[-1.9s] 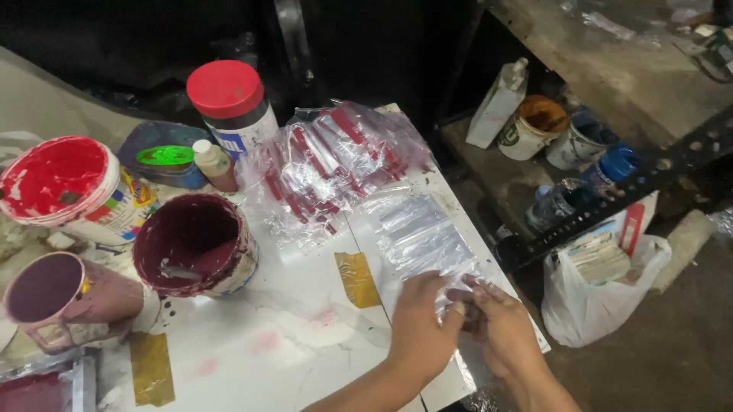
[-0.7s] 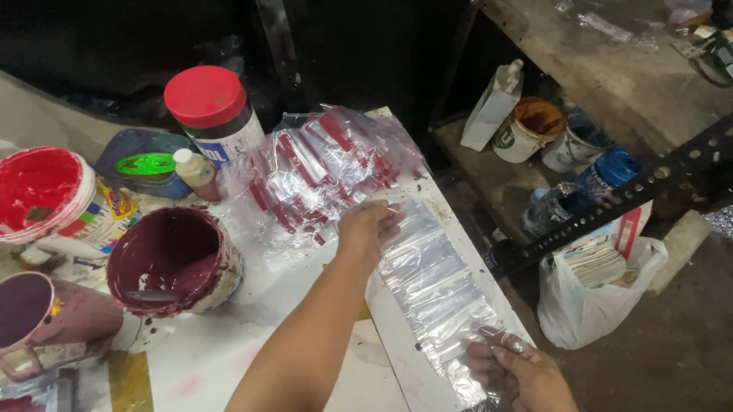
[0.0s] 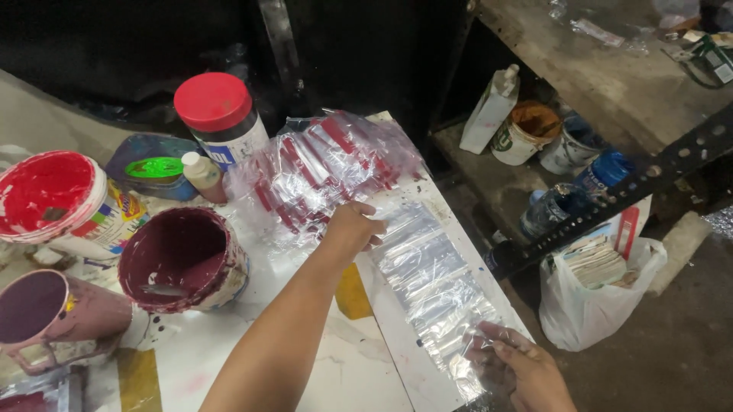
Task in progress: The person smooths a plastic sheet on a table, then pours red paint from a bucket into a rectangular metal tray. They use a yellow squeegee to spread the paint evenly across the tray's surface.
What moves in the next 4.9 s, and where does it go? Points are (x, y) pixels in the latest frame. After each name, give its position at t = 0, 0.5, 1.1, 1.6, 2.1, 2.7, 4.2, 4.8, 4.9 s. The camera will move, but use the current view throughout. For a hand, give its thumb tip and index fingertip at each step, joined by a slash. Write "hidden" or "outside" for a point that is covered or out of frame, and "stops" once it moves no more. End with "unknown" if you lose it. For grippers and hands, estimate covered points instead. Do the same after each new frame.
clear plastic sheet: (435, 295) (394, 309) (281, 407) (274, 409) (274, 410) (268, 409) (267, 409) (276, 410) (273, 411)
left hand: (388, 223)/(375, 214) (299, 291)/(299, 269) outside outside outside outside outside outside outside
right hand: (495, 345)/(481, 329) (488, 323)/(480, 321) (380, 360)/(378, 365) (372, 358)/(373, 355) (371, 357)/(377, 350) (370, 358)/(377, 335) (374, 354)/(382, 331) (380, 356)/(385, 332) (380, 356)/(385, 333)

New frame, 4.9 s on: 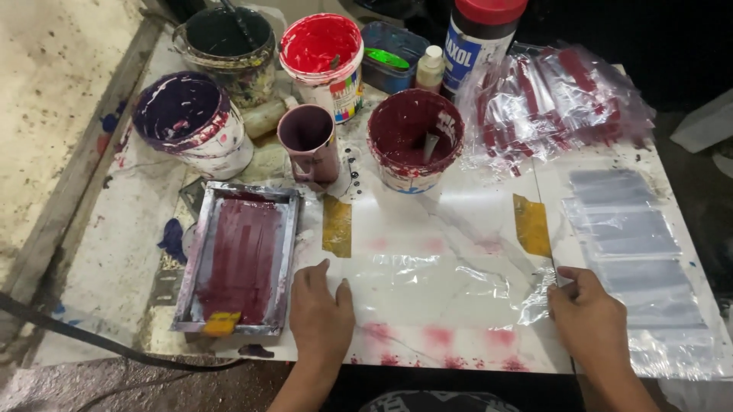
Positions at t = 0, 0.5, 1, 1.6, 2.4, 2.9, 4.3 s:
left hand: (340, 284)/(327, 262) (398, 327)/(381, 284) (396, 325)/(379, 283) (392, 322)/(378, 283) (384, 317)/(365, 279) (395, 324)/(377, 282) (409, 324)/(389, 276)
right hand: (557, 290)/(560, 274) (555, 289)/(559, 272) (556, 288)/(559, 273) (554, 284)/(558, 273) (552, 287)/(557, 274) (553, 287)/(558, 274) (472, 318)/(490, 270)

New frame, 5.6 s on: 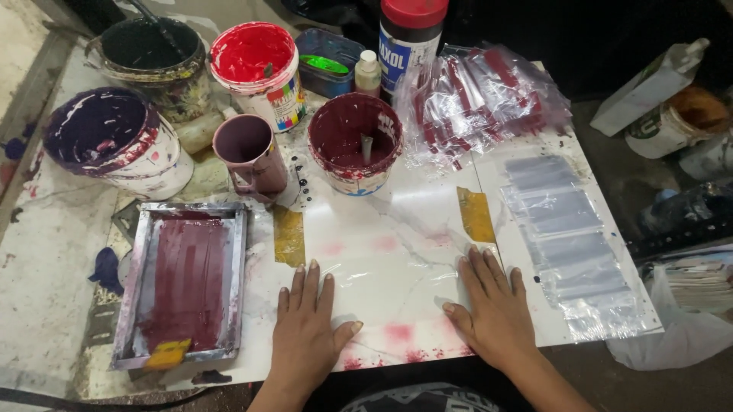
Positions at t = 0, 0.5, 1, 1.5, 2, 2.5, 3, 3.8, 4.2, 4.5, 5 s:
left hand: (358, 323)/(330, 278) (358, 322)/(330, 277) (356, 321)/(330, 277) (353, 321)/(324, 277) (364, 322)/(322, 273) (369, 327)/(336, 281) (367, 329)/(335, 282) (357, 325)/(323, 280) (348, 324)/(312, 281) stops

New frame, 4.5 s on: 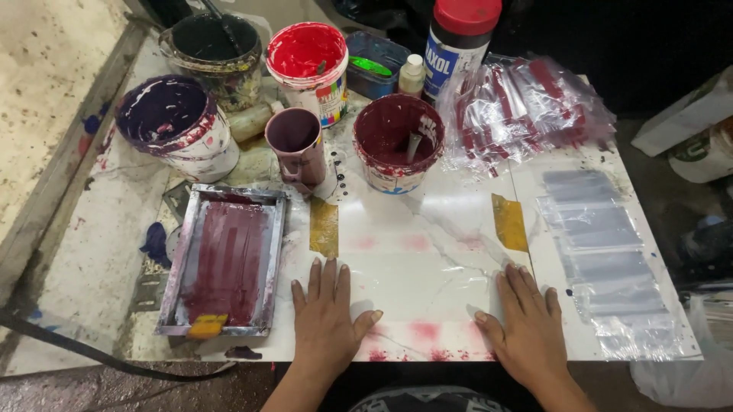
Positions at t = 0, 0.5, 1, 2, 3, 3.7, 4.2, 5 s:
rectangular metal screen tray: (225, 260) (225, 260) (225, 260) (225, 260) (233, 259) (235, 260) (326, 311) (491, 268)
yellow squeegee: (207, 326) (207, 326) (207, 326) (207, 326) (207, 326) (216, 326) (319, 395) (501, 335)
left hand: (377, 309)/(344, 268) (378, 313)/(348, 270) (377, 313)/(348, 270) (371, 306)/(349, 274) (180, 275)/(168, 266) (180, 285)/(176, 285) (275, 339)/(259, 343) (449, 285)/(437, 283)
right hand: (481, 314)/(501, 274) (481, 313)/(501, 274) (482, 312)/(502, 273) (500, 309)/(518, 275) (358, 301)/(352, 286) (266, 284)/(285, 292) (373, 334)/(395, 340) (567, 350)/(560, 344)

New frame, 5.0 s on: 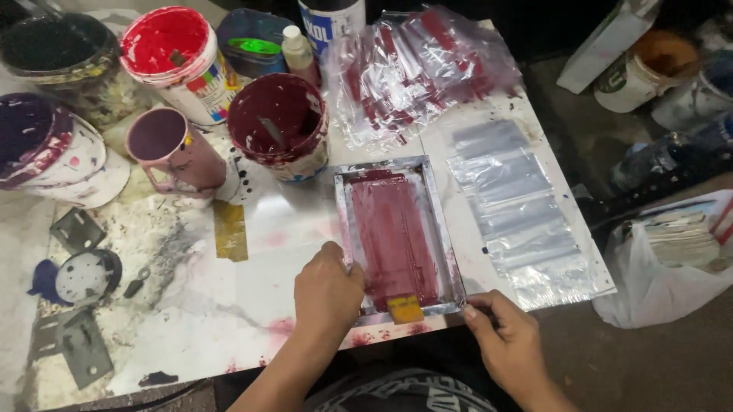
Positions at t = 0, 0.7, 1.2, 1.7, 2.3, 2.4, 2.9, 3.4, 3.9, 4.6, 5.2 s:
rectangular metal screen tray: (397, 240) (393, 248) (397, 250) (395, 251) (392, 255) (392, 256) (393, 257) stops
yellow squeegee: (404, 309) (403, 316) (406, 318) (406, 323) (403, 327) (405, 328) stops
left hand: (351, 267)/(341, 267) (352, 273)/(341, 272) (356, 275)/(343, 273) (354, 281)/(344, 279) (352, 285)/(340, 281) (352, 286)/(340, 280) (354, 286)/(342, 282) stops
right hand: (469, 311)/(466, 305) (465, 316)/(462, 310) (469, 316)/(465, 311) (469, 318)/(463, 317) (467, 321)/(463, 319) (468, 322)/(462, 319) (468, 323)/(464, 320) (469, 323)/(464, 321) stops

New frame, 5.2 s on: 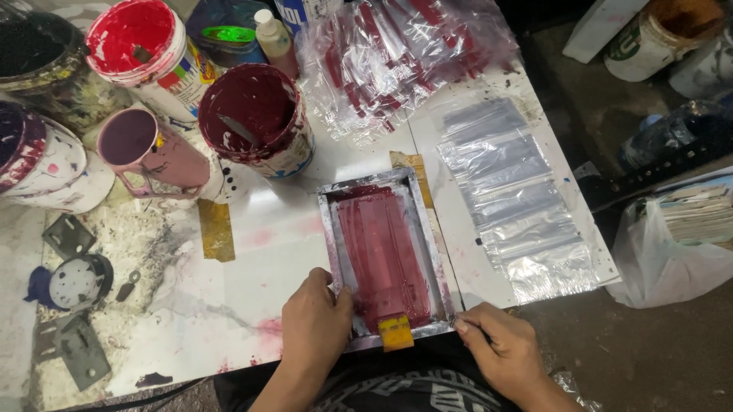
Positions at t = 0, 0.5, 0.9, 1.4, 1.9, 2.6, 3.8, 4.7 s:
left hand: (343, 290)/(332, 285) (343, 291)/(333, 284) (348, 290)/(333, 287) (324, 279)/(335, 256) (277, 284)/(333, 256) (339, 273)/(336, 252) (324, 276)/(320, 241) (232, 164)/(233, 145)
right hand: (461, 324)/(456, 324) (461, 323)/(456, 325) (456, 322)/(462, 305) (466, 320)/(448, 295) (491, 324)/(462, 292) (450, 311)/(448, 298) (449, 296)/(458, 299) (306, 146)/(299, 115)

